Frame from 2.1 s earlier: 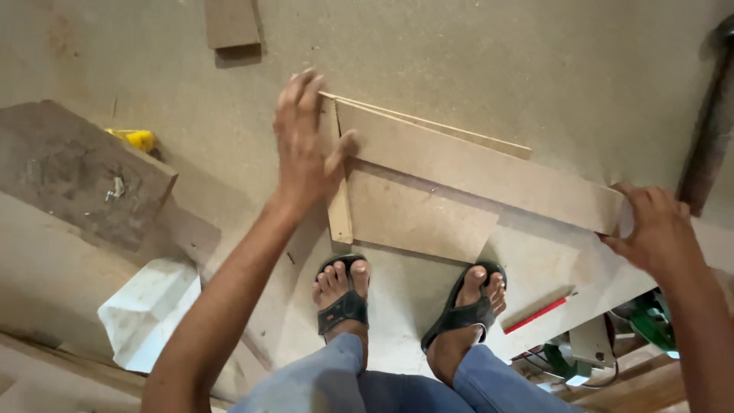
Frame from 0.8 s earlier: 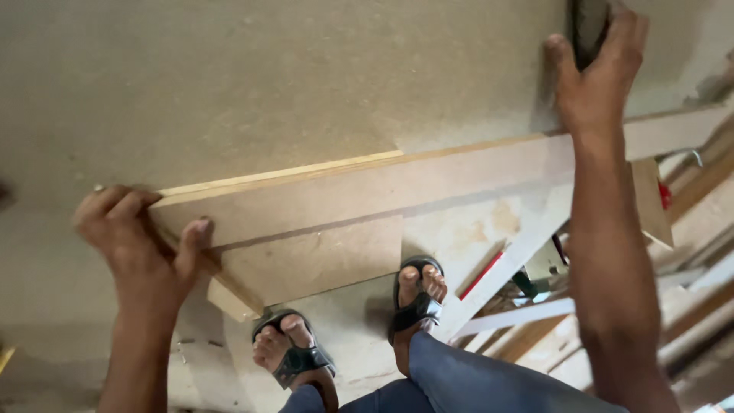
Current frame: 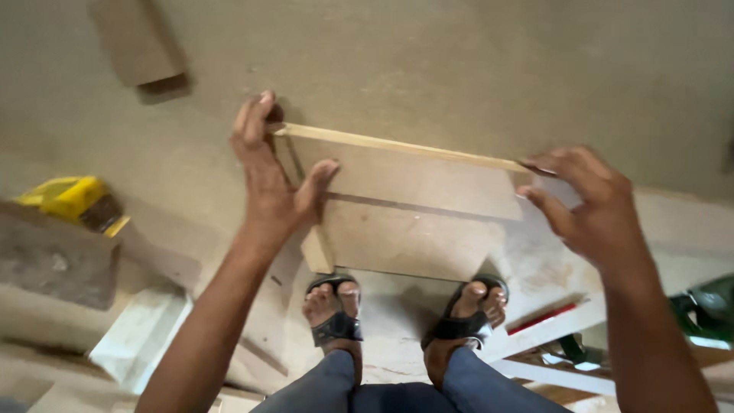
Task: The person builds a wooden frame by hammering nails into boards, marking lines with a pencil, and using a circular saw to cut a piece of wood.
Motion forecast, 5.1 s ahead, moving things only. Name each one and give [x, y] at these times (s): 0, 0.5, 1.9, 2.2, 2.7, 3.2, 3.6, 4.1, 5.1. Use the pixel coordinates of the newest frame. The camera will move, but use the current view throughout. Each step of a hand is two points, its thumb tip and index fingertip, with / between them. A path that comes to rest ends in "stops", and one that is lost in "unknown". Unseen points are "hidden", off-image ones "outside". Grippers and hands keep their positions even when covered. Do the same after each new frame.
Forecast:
long MDF strip: [562, 204] [553, 196] [650, 206] [656, 209] [652, 212] [652, 210] [650, 213] [571, 219] [508, 174]
MDF panel with nailed batten: [407, 227] [396, 221] [406, 219] [411, 221] [410, 222] [410, 221] [409, 223] [400, 231] [369, 214]
left hand: [337, 161]/[266, 102] [335, 166]/[298, 132] [319, 160]/[298, 134] [322, 157]/[299, 132] [320, 157]/[300, 134] [320, 159]/[300, 134] [317, 160]/[297, 132] [330, 160]/[269, 108] [304, 151]/[246, 101]
right hand: [519, 195]/[529, 164] [522, 192]/[527, 164] [532, 190]/[539, 161] [532, 189]/[536, 168] [529, 191]/[534, 165] [528, 191]/[530, 168] [528, 190]/[530, 166] [533, 180]/[534, 157] [330, 153]/[298, 132]

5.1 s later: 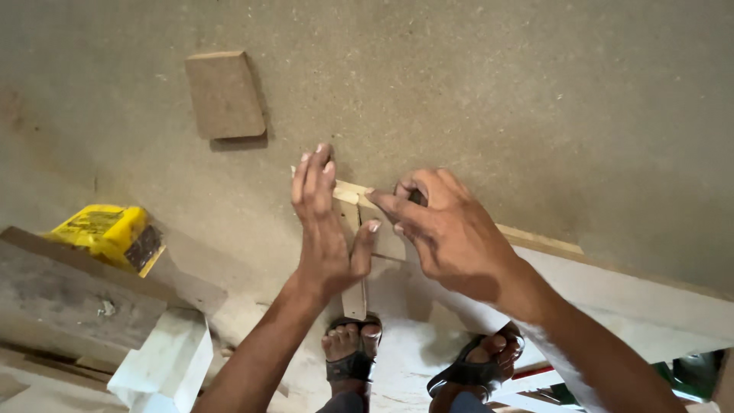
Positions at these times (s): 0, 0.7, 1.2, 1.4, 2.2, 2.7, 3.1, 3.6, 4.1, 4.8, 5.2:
long MDF strip: [596, 293] [597, 296] [606, 303] [614, 316] [636, 280] [643, 275] [709, 305] outside outside outside outside
MDF panel with nailed batten: [442, 298] [439, 301] [440, 299] [442, 299] [427, 269] [445, 259] [517, 275] [563, 289] [555, 280] [565, 291] [572, 295]
red pencil: [532, 372] [532, 372] [532, 372] [532, 372] [532, 372] [558, 372] [674, 406] outside outside outside outside
left hand: [374, 217]/[329, 167] [371, 215]/[335, 163] [376, 212]/[335, 162] [375, 211]/[364, 177] [360, 203]/[367, 190] [387, 187]/[389, 176] [486, 188]/[494, 175] [570, 200]/[585, 194] [569, 203]/[580, 192] [571, 210]/[591, 199] [575, 205]/[590, 197]
right hand: [402, 224]/[370, 197] [394, 220]/[365, 199] [397, 221]/[368, 197] [392, 225]/[369, 179] [581, 339]/[624, 339] [553, 376]/[590, 374] [665, 406]/[676, 402] [661, 320]/outside [645, 292]/[715, 270] [656, 304]/[729, 281] [655, 305]/[725, 279]

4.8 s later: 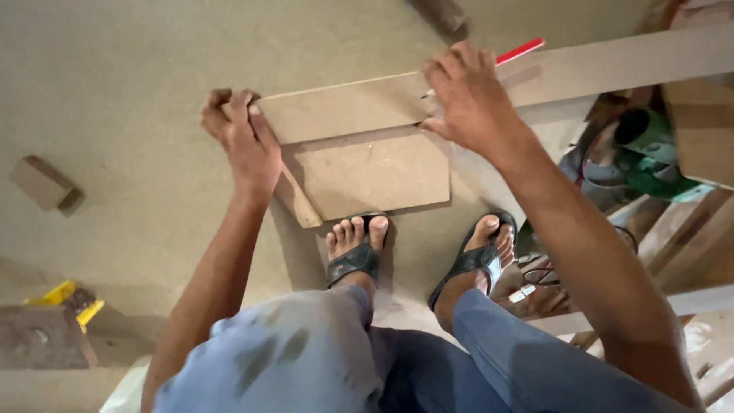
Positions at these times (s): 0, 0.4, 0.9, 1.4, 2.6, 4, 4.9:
long MDF strip: [516, 78] [505, 84] [526, 77] [533, 77] [538, 68] [533, 68] [519, 79]
MDF panel with nailed batten: [361, 169] [368, 167] [367, 164] [368, 168] [377, 165] stops
red pencil: [495, 61] [494, 53] [494, 44] [502, 45] [475, 39] [498, 167] [498, 167]
short MDF offcut: hidden hidden hidden hidden hidden [619, 140] [442, 174]
left hand: [254, 111]/[256, 95] [253, 106]/[255, 95] [251, 108]/[256, 95] [253, 106]/[256, 95] [403, 126]/[385, 70] [400, 124]/[385, 69] [401, 101]/[393, 67]
right hand: [423, 128]/[426, 71] [428, 129]/[427, 71] [427, 97]/[432, 70] [428, 96]/[439, 60] [414, 80]/[423, 57] [603, 163]/[586, 147] [450, 175]/[459, 158]

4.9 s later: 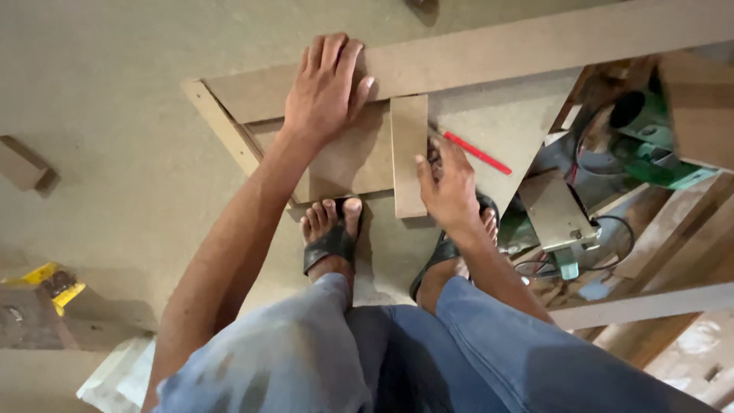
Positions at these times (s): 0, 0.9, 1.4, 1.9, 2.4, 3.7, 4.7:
long MDF strip: [487, 55] [489, 54] [492, 52] [499, 51] [507, 53] [507, 52] [492, 56]
short MDF offcut: [409, 156] [406, 156] [405, 226] [387, 246] stops
left hand: [368, 82]/[357, 45] [371, 81]/[358, 46] [370, 81]/[357, 45] [373, 79]/[350, 45] [364, 83]/[338, 51] [294, 89]/[265, 63] [293, 86]/[264, 60]
right hand: [421, 159]/[430, 141] [403, 155]/[432, 114] [393, 234]/[425, 189] [421, 59]/[417, 41] [415, 56]/[412, 39] stops

